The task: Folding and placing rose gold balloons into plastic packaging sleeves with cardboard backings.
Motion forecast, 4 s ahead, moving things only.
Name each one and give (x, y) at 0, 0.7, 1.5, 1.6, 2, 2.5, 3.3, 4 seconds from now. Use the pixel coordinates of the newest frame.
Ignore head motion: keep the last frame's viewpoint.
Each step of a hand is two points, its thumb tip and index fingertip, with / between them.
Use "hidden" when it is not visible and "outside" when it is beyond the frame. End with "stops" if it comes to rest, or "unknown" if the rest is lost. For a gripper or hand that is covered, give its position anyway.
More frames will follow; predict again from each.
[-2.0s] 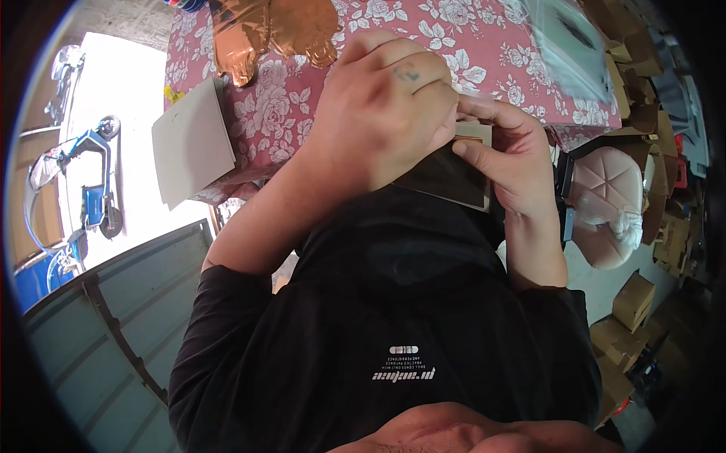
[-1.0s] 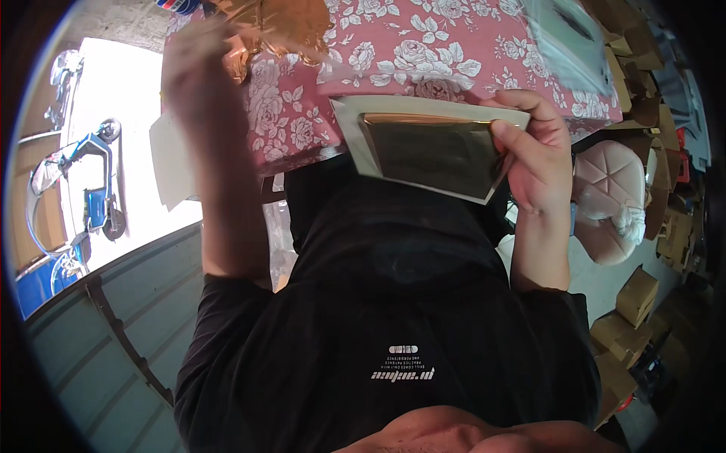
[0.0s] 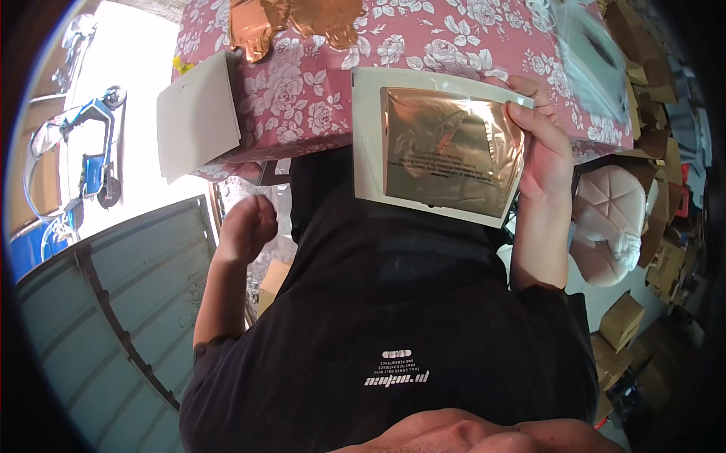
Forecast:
clear sleeve with folded balloon and cardboard: (440, 145) (414, 177) (408, 182) (407, 182) (410, 176) (418, 173) (406, 134) outside
left hand: (267, 208)/(278, 220) (349, 102)/(364, 83) (316, 134)/(345, 131) (312, 134)/(341, 131) (339, 142)/(347, 119) (358, 116)/(365, 100) (362, 100)/(353, 97) (349, 45)/(336, 28)
right hand: (516, 110)/(508, 78) (491, 135)/(487, 107) (499, 133)/(485, 127) (503, 137)/(485, 131) (492, 126)/(484, 116) (483, 111)/(479, 87) (469, 93)/(471, 52) (483, 43)/(484, 28)

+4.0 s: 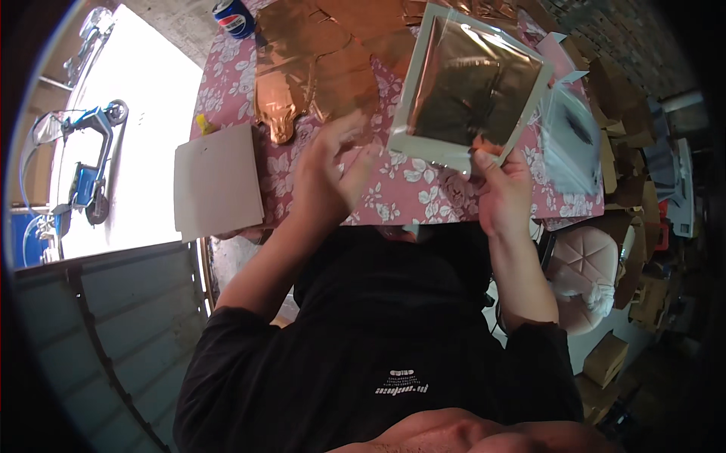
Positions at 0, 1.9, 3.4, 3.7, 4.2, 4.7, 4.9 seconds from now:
clear sleeve with folded balloon and cardboard: (471, 91) outside hidden hidden hidden hidden hidden
rose gold letter A balloon: (395, 48) (395, 48) (395, 48) (395, 48) (443, 46) (459, 86) (482, 118)
left hand: (374, 151)/(363, 130) (368, 199)/(362, 162) (365, 192)/(362, 158) (362, 187)/(360, 157) (408, 92)/(416, 65) (409, 87)/(422, 79) (425, 83)/(435, 70)
right hand: (481, 153)/(483, 139) outside outside (434, 75)/(435, 49) (447, 90)/(448, 83) (459, 139)/(468, 120) (490, 146)/(499, 133)

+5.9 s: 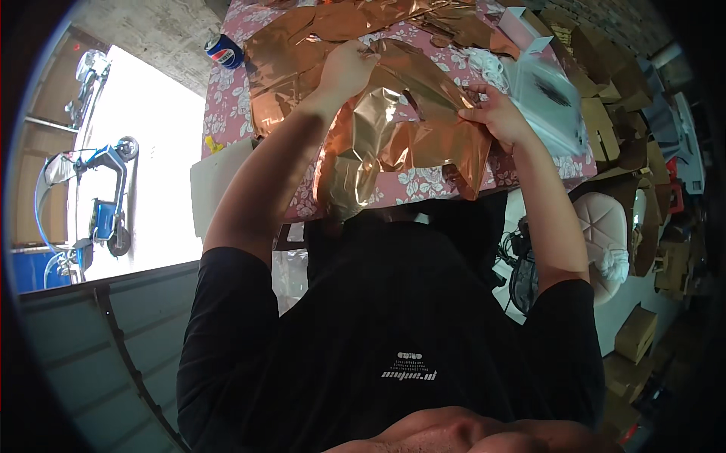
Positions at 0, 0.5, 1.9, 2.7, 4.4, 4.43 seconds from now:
rose gold letter A balloon: (403, 127) (406, 119) (423, 100) stops
left hand: (380, 57)/(368, 54) (383, 56)/(372, 45) (461, 22)/(451, 31) (458, 24)/(460, 14) (464, 17)/(465, 11) (464, 17)/(464, 12)
right hand: (462, 114)/(468, 93) (483, 136)/(500, 104) (479, 40)/(484, 33) (473, 47)/(477, 45) (488, 12)/(489, 8) (488, 11)/(489, 7)

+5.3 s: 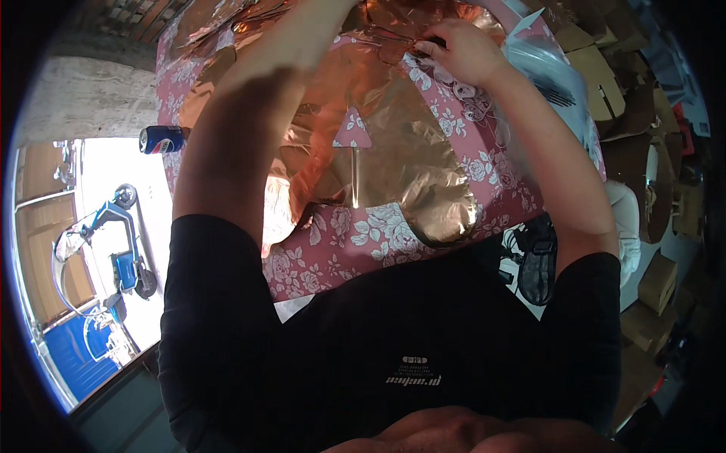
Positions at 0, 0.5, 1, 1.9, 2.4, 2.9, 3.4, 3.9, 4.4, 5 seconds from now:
rose gold foil letter balloon: (363, 25) (319, 18) (290, 32) (339, 167) (348, 181) (357, 180) (359, 188) (373, 187) (380, 179) (371, 185)
right hand: (420, 45)/(432, 37) (419, 46)/(428, 37) (417, 46)/(429, 39) (436, 150)/(441, 127) (457, 194)/(470, 164) (469, 202)/(480, 174) (485, 201)/(497, 174) (498, 202)/(508, 175) (500, 203)/(505, 177) (501, 205)/(517, 189)

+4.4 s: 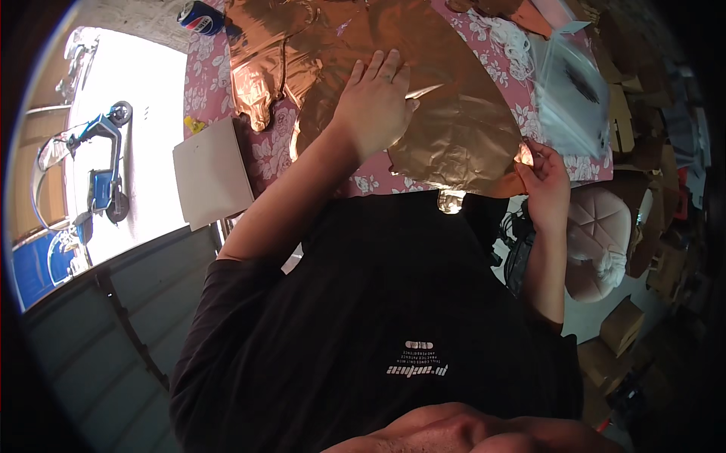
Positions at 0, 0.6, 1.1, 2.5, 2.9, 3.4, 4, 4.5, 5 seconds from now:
rose gold foil letter balloon: (425, 96) (418, 96) (365, 85) stops
rose gold foil letter balloon: (281, 48) (281, 48) (281, 48) (262, 75) (258, 71) (257, 49) (237, 14) (213, 40) (185, 76)
left hand: (411, 100)/(403, 65) (409, 100)/(400, 64) (257, 75)/(258, 49) (233, 59)/(235, 42) (237, 67)/(227, 74) (210, 49)/(215, 53) outside unknown
right hand: (522, 162)/(530, 141) (525, 161)/(542, 152) (469, 154)/(486, 151) (240, 53)/(256, 56) (235, 54)/(240, 46) (270, 74)/(270, 69) (279, 98)/(274, 99) (213, 12)/outside (289, 120)/(292, 117)

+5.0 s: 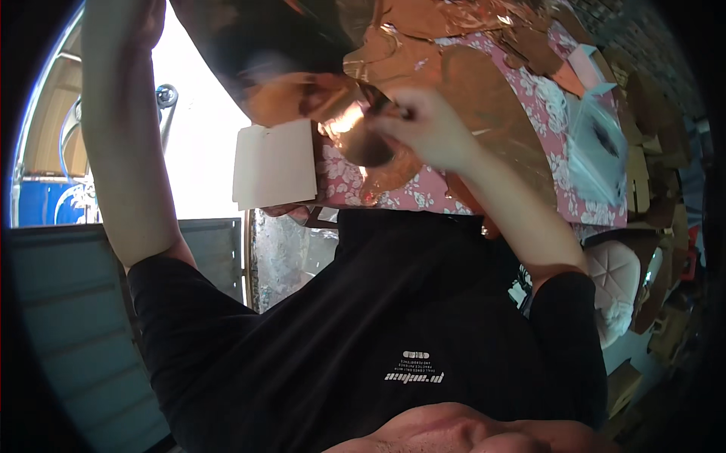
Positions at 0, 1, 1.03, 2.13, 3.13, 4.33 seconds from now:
rose gold foil letter balloon: (289, 62) (463, 133) (462, 133) (466, 138) (484, 154) (478, 159)
right hand: (373, 127)/(376, 126) (521, 216)/(528, 207) (521, 215)/(528, 207) (523, 216)/(536, 206) (547, 197)/(566, 187) (531, 173)/(538, 155)

